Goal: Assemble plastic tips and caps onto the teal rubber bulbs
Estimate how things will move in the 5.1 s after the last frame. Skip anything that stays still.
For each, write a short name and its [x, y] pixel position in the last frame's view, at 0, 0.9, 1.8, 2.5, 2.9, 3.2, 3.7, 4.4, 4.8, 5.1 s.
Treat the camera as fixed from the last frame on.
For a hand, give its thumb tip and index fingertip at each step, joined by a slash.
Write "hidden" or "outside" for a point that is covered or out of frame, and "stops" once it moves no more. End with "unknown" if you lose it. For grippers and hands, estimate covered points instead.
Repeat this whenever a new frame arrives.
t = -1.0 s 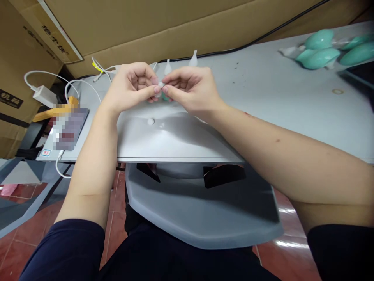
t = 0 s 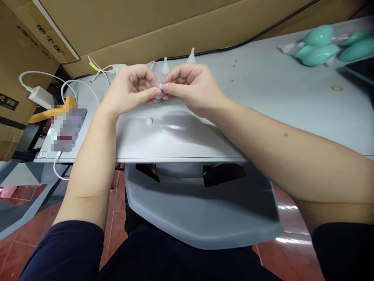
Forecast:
clear plastic connector: [160, 87] [160, 93] [159, 88] [143, 99] [143, 103] [144, 104] stops
white pointed plastic tip: [149, 121] [149, 121] [149, 121] [149, 121] [149, 121] [149, 120] [153, 103] [159, 89] stops
left hand: [170, 90]/[154, 90] [171, 96]/[155, 94] [169, 90]/[152, 90] [146, 108]/[143, 98] [146, 110]/[144, 96] [151, 114]/[143, 110] [152, 107]/[147, 104] [169, 94]/[153, 91] stops
right hand: [153, 89]/[165, 86] [160, 91]/[168, 89] [152, 84]/[162, 89] [161, 109]/[158, 113] [160, 105]/[158, 111] [161, 116]/[153, 117] [151, 111]/[153, 107] [156, 91]/[160, 88] [156, 88]/[159, 87] [153, 88]/[159, 87]

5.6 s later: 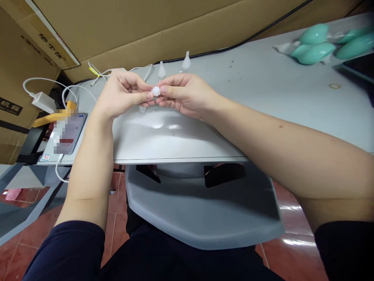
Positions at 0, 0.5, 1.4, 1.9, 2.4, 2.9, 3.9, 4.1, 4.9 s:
white pointed plastic tip: [155, 91] [155, 91] [144, 119] [141, 119] stops
teal rubber bulb: [162, 90] [162, 90] [162, 90] [162, 95] [165, 79] [176, 73] [164, 93] stops
clear plastic connector: [162, 81] [162, 81] [162, 81] [162, 81] [174, 68] [183, 68] [168, 83] [166, 85] [161, 80]
white pointed plastic tip: [161, 70] [161, 70] [161, 70] [161, 71] [185, 56] [202, 52] [178, 69] [176, 71] [172, 93]
left hand: [163, 94]/[150, 93] [162, 93]/[152, 92] [143, 123]/[141, 119] [151, 98]/[143, 97] [174, 87]/[176, 83] [178, 81]/[180, 82] [166, 97]/[172, 85] [163, 90]/[170, 76] unknown
right hand: [152, 90]/[157, 91] [152, 89]/[158, 90] [155, 118]/[150, 122] [154, 84]/[158, 70] [162, 64]/[175, 67] [173, 45]/[187, 58] [159, 78]/[174, 76] [156, 81]/[171, 73] [165, 97]/[168, 98]

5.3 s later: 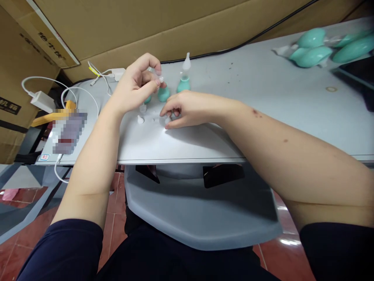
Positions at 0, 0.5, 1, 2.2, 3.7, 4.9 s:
clear plastic connector: [159, 79] [165, 79] [166, 80] [165, 79] [165, 105] [164, 106]
white pointed plastic tip: [168, 119] [168, 121] [168, 121] [168, 121] [168, 121] [170, 78]
left hand: [163, 81]/[157, 75] [171, 83]/[158, 81] [171, 84]/[159, 83] [171, 84]/[158, 83] [162, 106]/[162, 101] [173, 78]/[166, 76]
right hand: [168, 124]/[165, 120] [161, 81]/[167, 79] [157, 79]/[171, 81] [159, 82]/[166, 79] [178, 105]/[178, 107] [163, 75]/[166, 78]

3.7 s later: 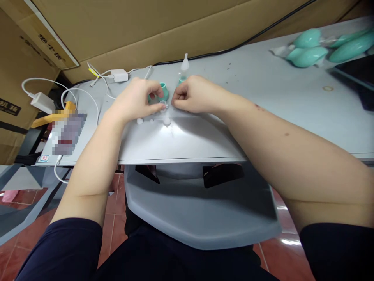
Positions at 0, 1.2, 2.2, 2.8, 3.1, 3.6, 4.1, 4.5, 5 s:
white pointed plastic tip: [167, 121] [169, 79] [168, 78] [168, 76] [168, 78] [167, 76] [168, 79] [164, 111] [165, 118]
left hand: [161, 106]/[161, 102] [172, 79]/[164, 77] [162, 77]/[167, 75] [165, 75]/[166, 75] [167, 74]/[166, 76] [171, 75]/[164, 75] [171, 80]/[166, 77] [159, 111]/[164, 112] [157, 118]/[161, 119]
right hand: [176, 105]/[177, 107] [162, 75]/[165, 79] [163, 74]/[167, 75] [163, 72]/[170, 75] [163, 73]/[169, 77] [162, 72]/[169, 73] [170, 79]/[173, 77] [175, 106]/[174, 104] [179, 118]/[172, 120]

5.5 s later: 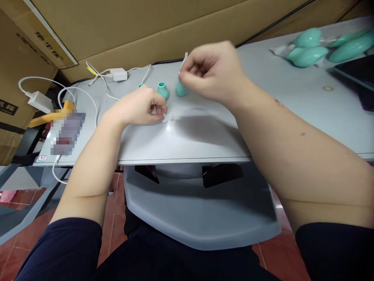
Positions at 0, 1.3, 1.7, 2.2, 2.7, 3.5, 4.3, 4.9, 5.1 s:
teal rubber bulb: [181, 89] [169, 77] [175, 75] [185, 91] stops
clear plastic connector: hidden [181, 68] [207, 42] [194, 63] [183, 71] [162, 76] [171, 72] [173, 74] [174, 75]
white pointed plastic tip: [185, 59] [199, 50] [222, 28] [209, 48] [193, 60] [186, 112] [187, 116] stops
left hand: [159, 117]/[162, 117] [179, 79]/[173, 84] [181, 78]/[181, 78] [184, 94]/[185, 86] [190, 78]/[180, 76] [179, 89]/[161, 74] [183, 81]/[172, 69] [187, 87]/[175, 75] [186, 83]/[174, 78]
right hand: [179, 81]/[186, 82] [174, 49]/[185, 58] outside/[221, 21] [186, 52]/[198, 55] [181, 71]/[182, 64] [178, 119]/[184, 111] [168, 71]/[175, 72] [170, 76]/[179, 75] [171, 80]/[182, 79]

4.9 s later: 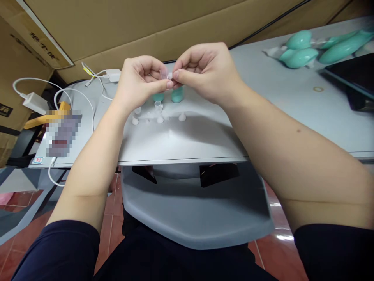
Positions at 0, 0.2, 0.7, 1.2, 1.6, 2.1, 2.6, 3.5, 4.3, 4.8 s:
clear plastic connector: [167, 76] [168, 77] [171, 73] [169, 70] [169, 75] [178, 105] stops
white pointed plastic tip: [182, 117] [182, 117] [182, 117] [182, 117] [182, 117] [182, 117] [181, 105] [178, 70] [176, 66] [175, 74]
left hand: [181, 88]/[169, 77] [180, 84]/[169, 79] [184, 80]/[169, 73] [183, 79]/[168, 73] [172, 79]/[166, 82] [172, 107]/[175, 107] unknown
right hand: [164, 77]/[174, 76] [166, 81]/[177, 80] [170, 78]/[180, 73] [169, 66]/[175, 73] [178, 73]/[185, 74] [191, 105]/[189, 107] [195, 96]/[197, 97] [173, 74]/[182, 68] [171, 66]/[174, 63] [188, 77]/[185, 75]

